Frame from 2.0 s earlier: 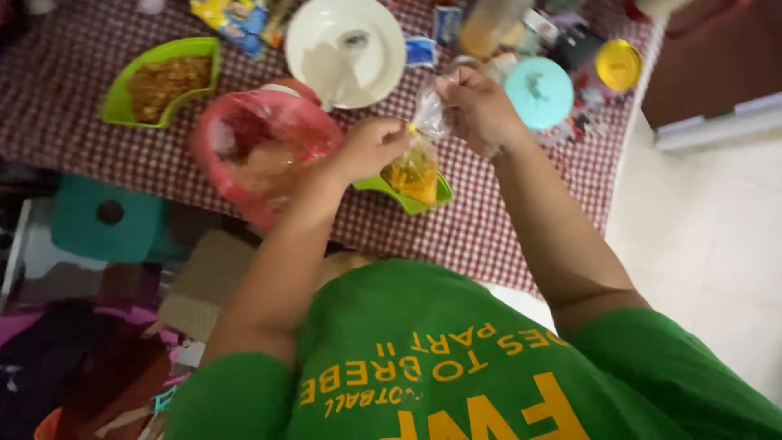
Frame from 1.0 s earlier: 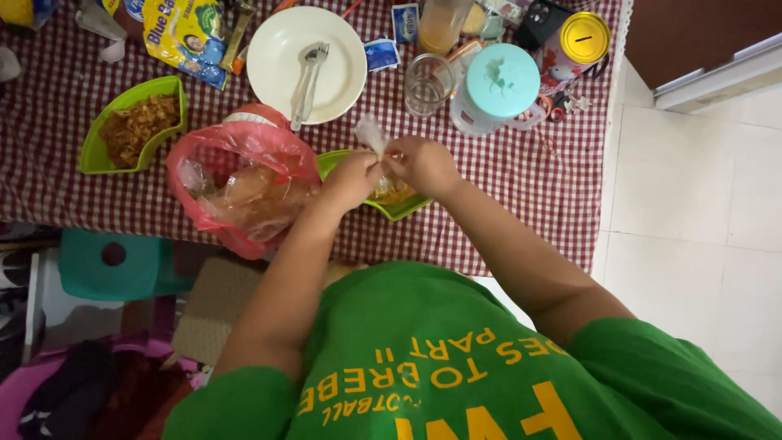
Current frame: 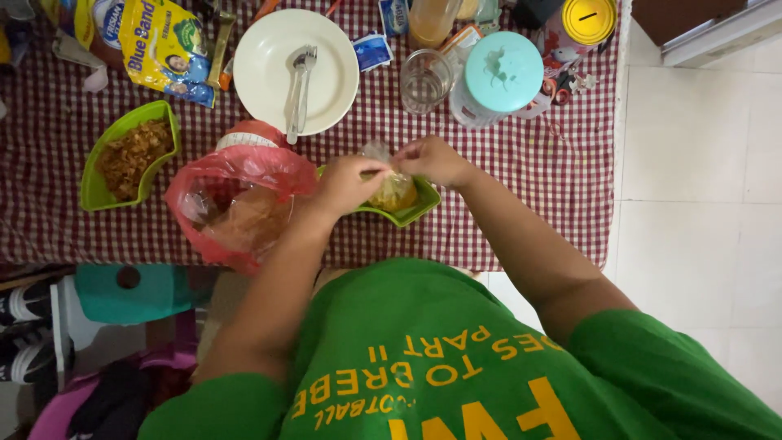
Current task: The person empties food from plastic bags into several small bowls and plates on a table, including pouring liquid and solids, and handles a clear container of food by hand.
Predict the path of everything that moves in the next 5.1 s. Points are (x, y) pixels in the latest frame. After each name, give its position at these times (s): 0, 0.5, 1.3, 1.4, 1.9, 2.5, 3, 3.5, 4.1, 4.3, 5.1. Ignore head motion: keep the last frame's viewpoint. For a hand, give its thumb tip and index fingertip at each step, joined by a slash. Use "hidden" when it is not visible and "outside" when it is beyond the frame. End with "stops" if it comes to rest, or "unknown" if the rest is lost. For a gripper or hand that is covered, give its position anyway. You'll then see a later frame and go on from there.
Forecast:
left hand: (381, 175)/(387, 168) (385, 182)/(371, 172) (380, 175)/(378, 172) (382, 177)/(379, 174) (375, 189)/(373, 173) (386, 186)/(381, 181) (387, 183)/(374, 180) (387, 182)/(380, 171) (385, 176)/(385, 170) (383, 194)/(381, 179) (388, 184)/(378, 171)
right hand: (397, 170)/(396, 166) (386, 168)/(394, 163) (390, 167)/(390, 164) (393, 170)/(394, 167) (398, 176)/(395, 171) (393, 182)/(391, 176) (384, 176)/(403, 176) (393, 177)/(403, 171) (399, 172)/(397, 169) (398, 186)/(394, 180) (386, 174)/(393, 173)

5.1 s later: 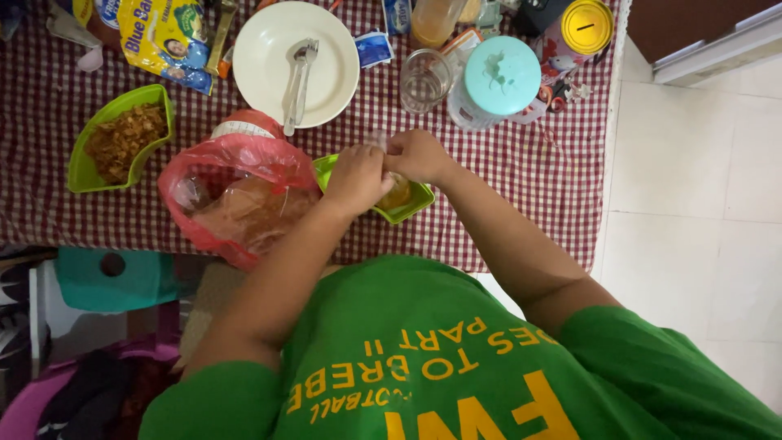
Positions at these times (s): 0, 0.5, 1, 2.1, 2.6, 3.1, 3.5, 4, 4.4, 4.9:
clear plastic bag of yellow curry: (397, 188) (395, 192) (396, 190) (370, 171) (394, 156) (427, 156) (451, 218) (434, 201) (433, 198) (431, 193)
left hand: (387, 175)/(377, 162) (388, 181)/(376, 171) (385, 183)/(374, 181) (371, 129)/(376, 120) (377, 156)/(378, 153) (414, 159)/(422, 151) (455, 216)/(459, 216) (416, 189)/(439, 190) (411, 178)/(436, 177) (403, 178)/(437, 176)
right hand: (385, 165)/(392, 165) (381, 167)/(392, 168) (381, 169)/(390, 172) (384, 190)/(381, 170) (408, 148)/(405, 145) (432, 124)/(425, 129) (413, 162)/(421, 162) (424, 135)/(436, 139) (432, 164)/(451, 166) (436, 154)/(435, 161)

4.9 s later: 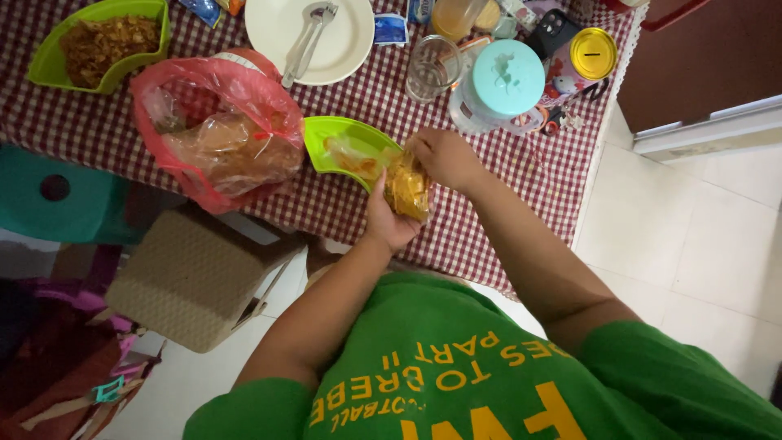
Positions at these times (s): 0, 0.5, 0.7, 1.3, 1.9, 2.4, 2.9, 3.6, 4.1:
clear plastic bag of yellow curry: (404, 183) (383, 161) (374, 151) (380, 141) (373, 133) (368, 123) (374, 114) (370, 92) (406, 91)
left hand: (379, 164)/(413, 170) (370, 160)/(411, 177) (402, 177)/(401, 196) (381, 126)/(374, 125) (349, 116)/(347, 99) (337, 94)/(336, 92) (357, 78)/(348, 86) (350, 60)/(346, 53) (393, 44)/(391, 37)
right hand: (416, 143)/(414, 152) (388, 131)/(394, 139) (386, 129)/(394, 132) (402, 157)/(411, 141) (409, 115)/(416, 108) (423, 103)/(430, 104) (365, 156)/(365, 124) (362, 137)/(362, 122) (404, 149)/(405, 133)

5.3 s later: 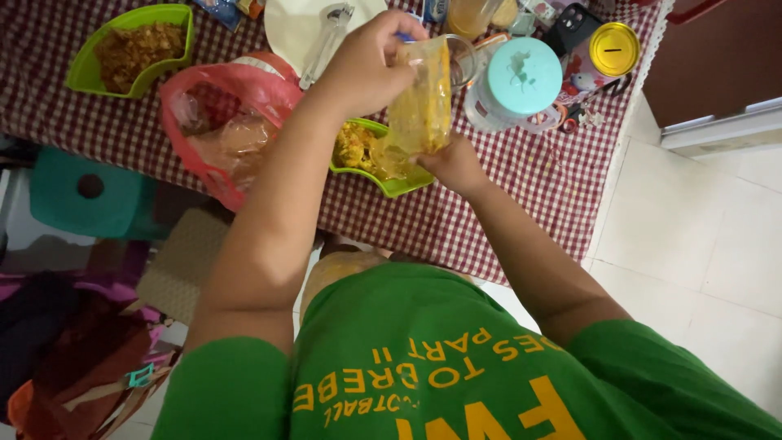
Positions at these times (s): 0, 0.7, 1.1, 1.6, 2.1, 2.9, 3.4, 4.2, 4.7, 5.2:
clear plastic bag of yellow curry: (422, 104) (396, 122) (383, 136) (381, 136) (385, 136) (387, 134) (380, 129) (386, 116) (393, 108) (369, 74)
left hand: (413, 67)/(420, 43) (381, 96)/(397, 40) (392, 87)/(379, 86) (400, 90)/(405, 73) (398, 80)/(399, 72) (398, 78)/(396, 72) (404, 67)/(400, 60) (406, 50)/(398, 51) (417, 49)/(410, 48) unknown
right hand: (420, 161)/(427, 145) (437, 67)/(432, 63) (423, 98)/(427, 92) (426, 80)/(430, 82) (421, 89)/(422, 88) (415, 98)/(428, 100) (420, 96)/(422, 95) (395, 135)/(399, 122) (392, 166)/(387, 131) (389, 140)/(394, 135)

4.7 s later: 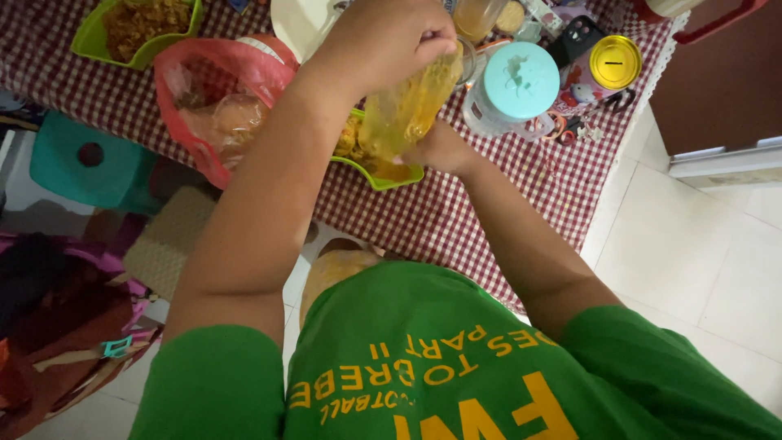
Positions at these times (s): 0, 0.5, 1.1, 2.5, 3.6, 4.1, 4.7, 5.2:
clear plastic bag of yellow curry: (412, 104) (389, 69) (393, 93) hidden hidden hidden hidden hidden
small tied plastic bag of yellow food: hidden hidden hidden hidden (281, 92) (443, 186) (449, 199) (426, 190)
red plastic carrier bag: (222, 106) (222, 106) (222, 106) (197, 68) (220, 74) (234, 99) (222, 67) (222, 67)
green fan-shaped bowl: (371, 153) (371, 153) (371, 153) (371, 153) (371, 153) (371, 153) (370, 136) (355, 133)
right hand: (403, 163)/(401, 128) (403, 137)/(408, 132) (390, 104)/(400, 93) (297, 67)/(286, 60) (319, 49)/(308, 48) (495, 167)/(473, 166) (485, 182)/(478, 177) (451, 185)/(455, 168)

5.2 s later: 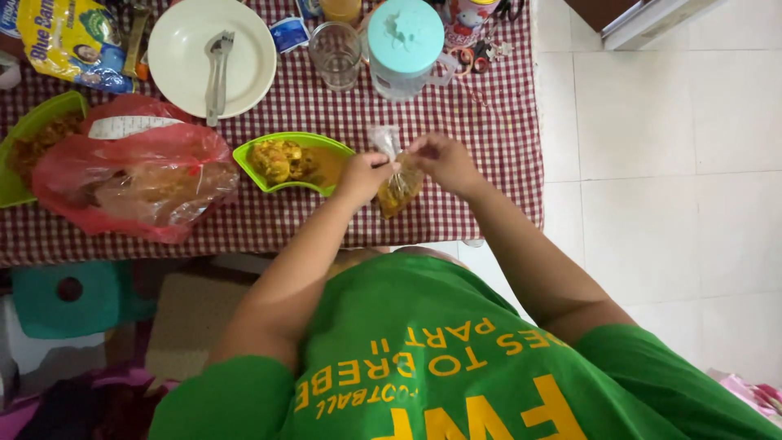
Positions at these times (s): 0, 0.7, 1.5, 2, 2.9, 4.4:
left hand: (394, 169)/(389, 161) (391, 176)/(384, 167) (395, 178)/(390, 180) (400, 178)/(391, 176) stops
right hand: (416, 166)/(412, 148) (394, 172)/(395, 163) (405, 173)/(404, 166) stops

